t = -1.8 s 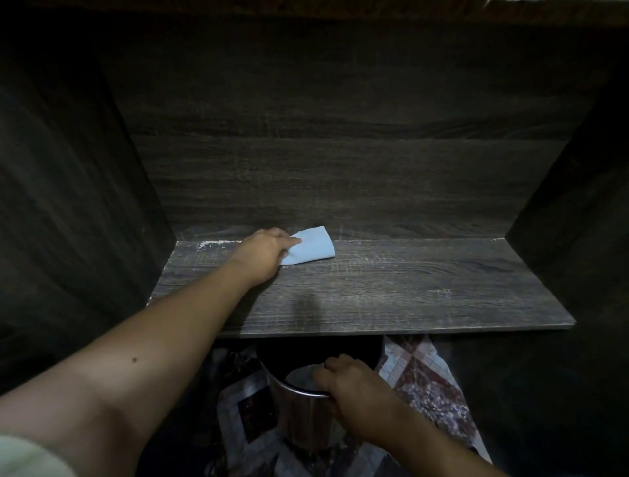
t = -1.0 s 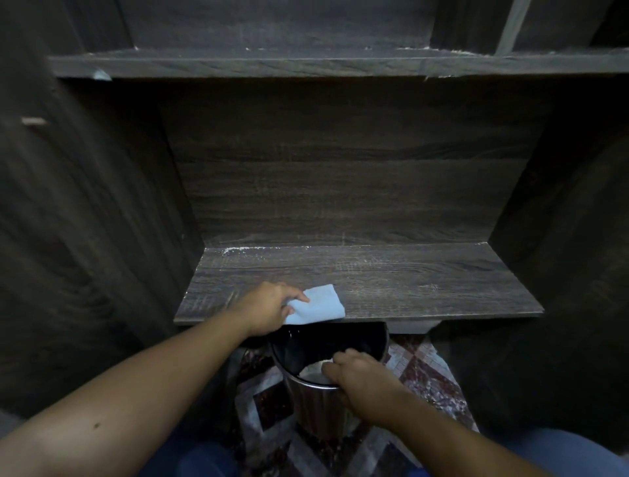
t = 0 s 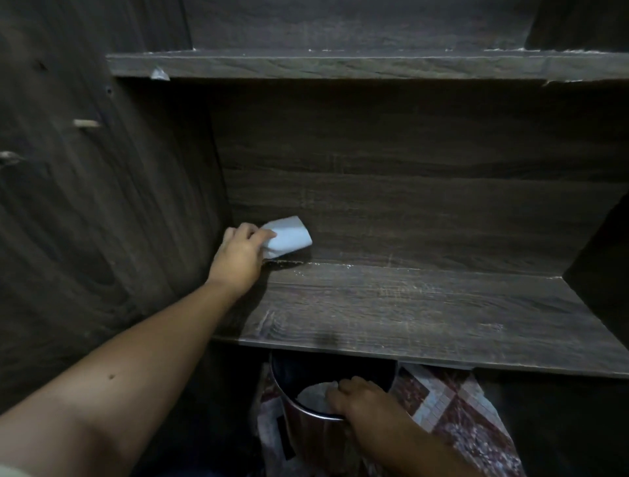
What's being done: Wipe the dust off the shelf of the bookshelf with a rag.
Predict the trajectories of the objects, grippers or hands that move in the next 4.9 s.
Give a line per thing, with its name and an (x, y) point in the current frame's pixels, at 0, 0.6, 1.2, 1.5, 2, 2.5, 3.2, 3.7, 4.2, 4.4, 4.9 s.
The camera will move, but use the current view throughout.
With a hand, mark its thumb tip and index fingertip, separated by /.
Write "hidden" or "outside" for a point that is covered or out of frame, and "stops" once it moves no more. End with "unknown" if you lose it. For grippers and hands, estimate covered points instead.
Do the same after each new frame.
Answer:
light blue rag: (285, 237) (287, 251) (284, 259) (294, 263) (320, 274) (354, 313) (333, 293) (354, 334) (354, 305) (359, 315) (351, 282)
small metal trash bin: (327, 405) (342, 398) (342, 401) (349, 403) (354, 405) (368, 421) (361, 414) (350, 421) (357, 419) (353, 416) (352, 414)
left hand: (256, 254)/(268, 236) (259, 266)/(265, 257) (280, 274)/(286, 250) (283, 267)/(290, 250) (305, 284)/(311, 260) (330, 315)/(348, 297) (312, 303)/(325, 279) (331, 337)/(355, 317) (330, 311)/(345, 290) (337, 321)/(352, 299) (332, 288)/(342, 267)
right hand: (340, 450)/(324, 414) (342, 415)/(329, 398) (337, 422)/(326, 401) (348, 425)/(335, 400) (358, 435)/(343, 408) (379, 425)/(362, 408) (374, 426)/(366, 409) (365, 429)/(347, 408) (367, 426)/(356, 411) (368, 429)/(355, 414) (363, 419)/(355, 403)

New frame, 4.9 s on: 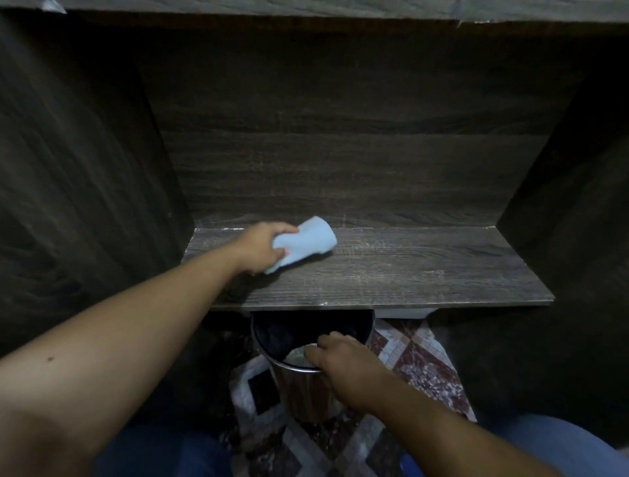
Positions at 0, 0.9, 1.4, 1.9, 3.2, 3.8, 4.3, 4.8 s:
light blue rag: (305, 242) (315, 228) (326, 259) (321, 303) (233, 225) (302, 227) (328, 252) (317, 212)
small metal trash bin: (310, 361) (318, 345) (322, 353) (325, 368) (298, 349) (316, 347) (328, 352) (331, 354)
left hand: (286, 249)/(296, 229) (295, 236)/(307, 216) (297, 267)/(320, 261) (294, 304)/(315, 293) (213, 238)/(222, 223) (283, 236)/(289, 219) (309, 257)/(317, 244) (297, 225)/(300, 210)
right hand: (319, 363)/(312, 351) (321, 363)/(319, 357) (325, 363)/(320, 354) (333, 370)/(319, 357) (303, 367)/(298, 348) (322, 372)/(316, 347) (334, 356)/(324, 341) (338, 348)/(325, 334)

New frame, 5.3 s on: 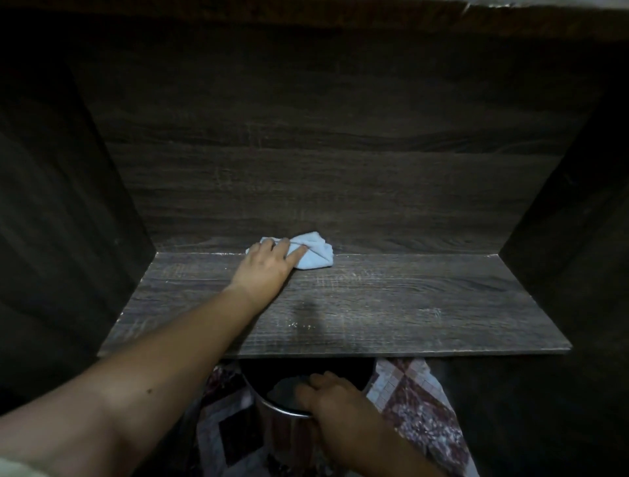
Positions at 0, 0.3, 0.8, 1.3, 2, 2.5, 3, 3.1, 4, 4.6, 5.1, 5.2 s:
light blue rag: (305, 251) (308, 257) (302, 302) (275, 332) (229, 251) (236, 256) (262, 289) (266, 300) (170, 250) (144, 267) (149, 279) (175, 283)
small metal trash bin: (300, 407) (302, 414) (301, 424) (309, 454) (261, 415) (268, 417) (278, 428) (278, 434) (253, 448) (265, 422) (280, 426) (284, 427)
left hand: (276, 270)/(298, 246) (278, 260)/(304, 247) (266, 308)/(299, 297) (241, 321)/(271, 310) (199, 264)/(224, 241) (204, 268)/(240, 249) (228, 294)/(262, 281) (231, 305)/(265, 294) (146, 278)/(162, 246) (148, 298)/(133, 291) (156, 309)/(161, 285) (179, 306)/(168, 298)
right hand: (303, 403)/(292, 382) (307, 410)/(295, 390) (306, 424)/(296, 400) (315, 462)/(311, 443) (263, 451)/(252, 418) (277, 445)/(265, 430) (293, 451)/(279, 431) (288, 445)/(277, 424) (255, 474)/(256, 429) (262, 423)/(258, 400) (278, 430)/(276, 404) (278, 438)/(283, 409)

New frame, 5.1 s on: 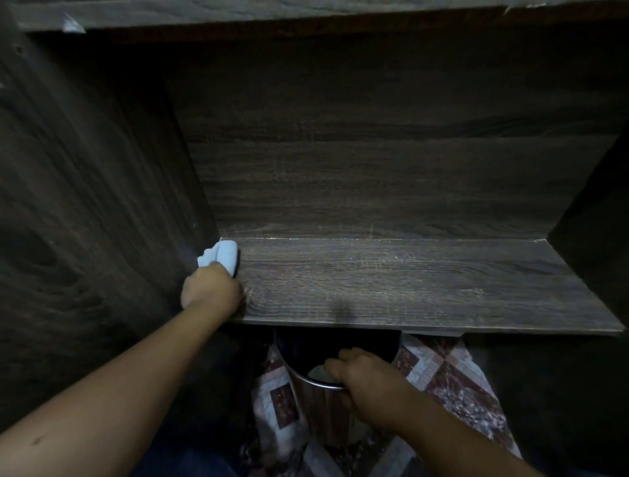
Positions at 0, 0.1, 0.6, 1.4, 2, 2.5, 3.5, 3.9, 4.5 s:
light blue rag: (220, 257) (240, 261) (320, 263) (345, 237) (369, 277) (369, 318) (400, 242) (388, 264) (375, 284)
small metal trash bin: (333, 382) (338, 383) (360, 385) (355, 370) (359, 379) (376, 410) (394, 371) (405, 374) (414, 426)
left hand: (226, 282)/(229, 262) (245, 280)/(234, 274) (313, 276)/(313, 256) (323, 245)/(340, 229) (335, 281)/(366, 268) (335, 299)/(373, 292) (373, 244)/(398, 231) (360, 265)/(389, 250) (345, 287)/(373, 265)
right hand: (332, 384)/(328, 365) (333, 389)/(334, 370) (359, 386)/(353, 373) (348, 376)/(344, 363) (361, 389)/(352, 375) (381, 420)/(370, 403) (390, 378)/(377, 364) (393, 376)/(384, 364) (409, 404)/(396, 391)

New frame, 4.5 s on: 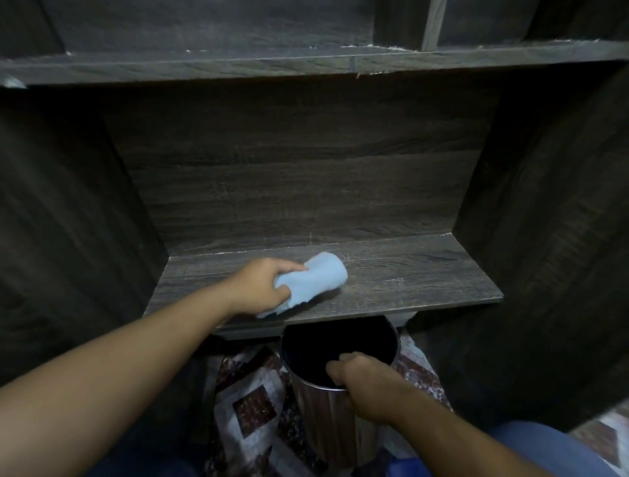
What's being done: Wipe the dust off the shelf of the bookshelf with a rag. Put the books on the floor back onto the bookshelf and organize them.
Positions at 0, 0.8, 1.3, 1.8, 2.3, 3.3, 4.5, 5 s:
light blue rag: (310, 281) (323, 281) (311, 276) (304, 272) (303, 273) (340, 241) (518, 25) (484, 22)
small metal trash bin: (338, 388) (329, 381) (329, 375) (330, 355) (334, 347) (361, 337) stops
left hand: (283, 287)/(307, 266) (293, 292)/(305, 270) (278, 283)/(292, 264) (278, 271)/(291, 255) (291, 274)/(287, 251) (335, 242)/(339, 209) (517, 16)/outside outside
right hand: (345, 379)/(335, 371) (330, 383)/(323, 371) (327, 378)/(322, 366) (344, 394)/(337, 383) (336, 359)/(331, 337) (363, 245)/(347, 212) outside outside

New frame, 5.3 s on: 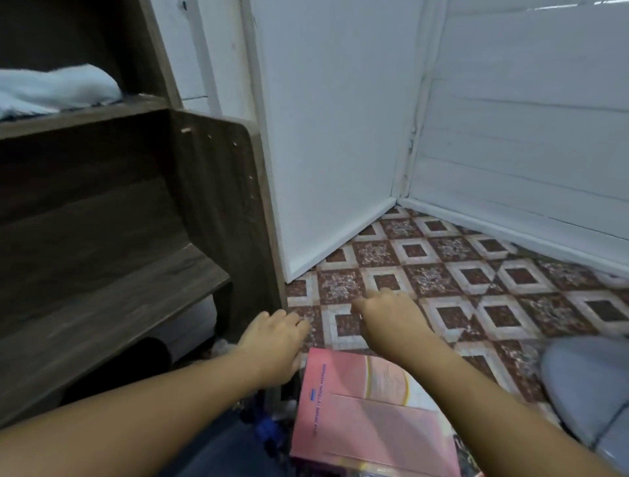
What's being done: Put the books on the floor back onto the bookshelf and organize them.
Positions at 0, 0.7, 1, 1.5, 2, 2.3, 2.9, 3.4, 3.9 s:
thin stack of books with pink cover: (375, 415) (375, 415) (375, 415) (375, 415) (376, 398) (376, 397) (378, 386) (382, 367) (262, 333)
left hand: (306, 343)/(308, 321) (311, 406)/(321, 388) (321, 421)/(327, 401) (320, 456)/(323, 418) (319, 466)/(320, 421) (319, 465)/(326, 420) (317, 401)/(326, 385) (311, 354)/(323, 346) (214, 321)/(213, 321)
right hand: (369, 316)/(355, 306) (369, 444)/(369, 407) (375, 474)/(364, 395) (382, 468)/(364, 402) (387, 466)/(357, 412) (373, 459)/(346, 417) (384, 445)/(381, 417) (384, 393)/(381, 368) (280, 308)/(280, 286)

